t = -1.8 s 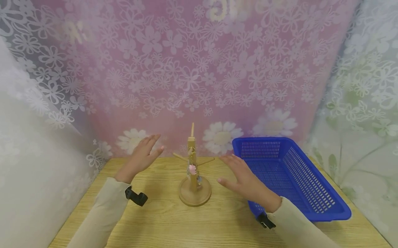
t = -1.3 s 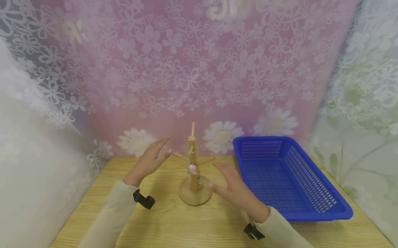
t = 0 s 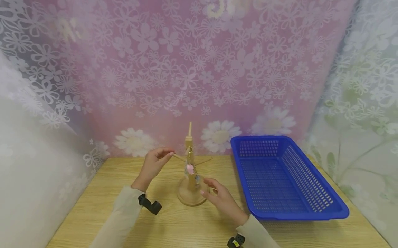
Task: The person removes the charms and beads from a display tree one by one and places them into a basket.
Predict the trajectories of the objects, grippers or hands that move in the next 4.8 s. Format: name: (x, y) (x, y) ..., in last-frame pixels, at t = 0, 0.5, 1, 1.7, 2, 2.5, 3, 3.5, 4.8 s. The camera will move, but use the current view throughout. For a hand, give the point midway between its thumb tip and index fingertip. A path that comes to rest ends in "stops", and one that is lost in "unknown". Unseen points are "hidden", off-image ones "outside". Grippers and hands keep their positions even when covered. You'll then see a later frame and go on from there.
gray figurine keychain: (197, 180) (197, 180) (197, 180) (197, 180) (197, 179) (197, 179) (200, 180) (202, 176) (205, 171)
right hand: (206, 184) (205, 183) (206, 180) (203, 180) (202, 179) (200, 181) (203, 183) (204, 179) (206, 174)

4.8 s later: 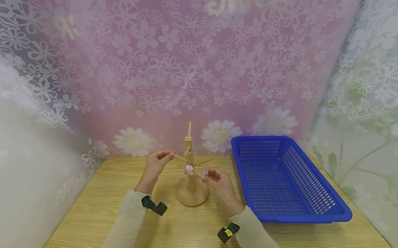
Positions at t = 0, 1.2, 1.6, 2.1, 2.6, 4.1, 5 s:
gray figurine keychain: (205, 172) (209, 163) (216, 156) (222, 153) (236, 146) (258, 143) (261, 152)
right hand: (206, 174) (210, 165) (217, 158) (223, 156) (237, 149) (259, 145) (262, 151)

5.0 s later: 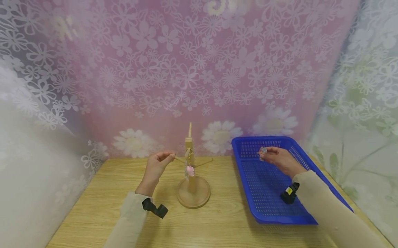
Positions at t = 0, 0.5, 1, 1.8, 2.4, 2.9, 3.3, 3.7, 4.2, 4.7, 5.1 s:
gray figurine keychain: (262, 153) (261, 159) (262, 166) (262, 184) (261, 195) stops
right hand: (263, 151) (264, 157) (263, 166) (265, 178) (255, 160) (243, 159) (236, 163) (230, 164) (225, 168) (213, 169) (210, 172)

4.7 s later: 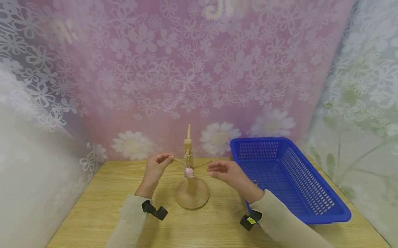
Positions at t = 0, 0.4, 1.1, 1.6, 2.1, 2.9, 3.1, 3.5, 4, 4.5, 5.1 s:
right hand: (212, 170) (209, 173) (206, 176) (203, 179) (199, 176) (196, 174) (196, 174) (194, 176) stops

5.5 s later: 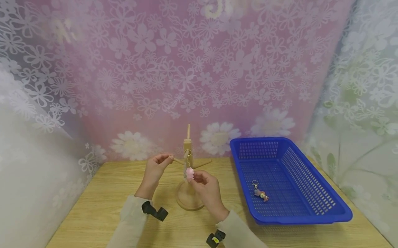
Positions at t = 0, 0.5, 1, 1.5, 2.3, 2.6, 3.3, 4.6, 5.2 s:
pink figurine keychain: (190, 174) (190, 174) (190, 173) (190, 172) (190, 169) (190, 168) (195, 166) (211, 172) (228, 173)
right hand: (193, 177) (193, 177) (193, 177) (193, 177) (194, 174) (194, 173) (198, 172) (214, 176) (231, 177)

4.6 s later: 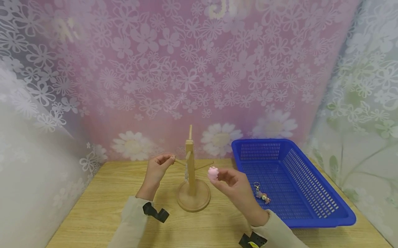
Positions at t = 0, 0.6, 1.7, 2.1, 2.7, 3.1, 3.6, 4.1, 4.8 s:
pink figurine keychain: (213, 173) (230, 174) (266, 159) (268, 157) (267, 159) (265, 162) (263, 169) (261, 177) (261, 186)
right hand: (216, 177) (234, 178) (269, 164) (270, 161) (270, 161) (268, 164) (265, 172) (267, 179) (269, 174)

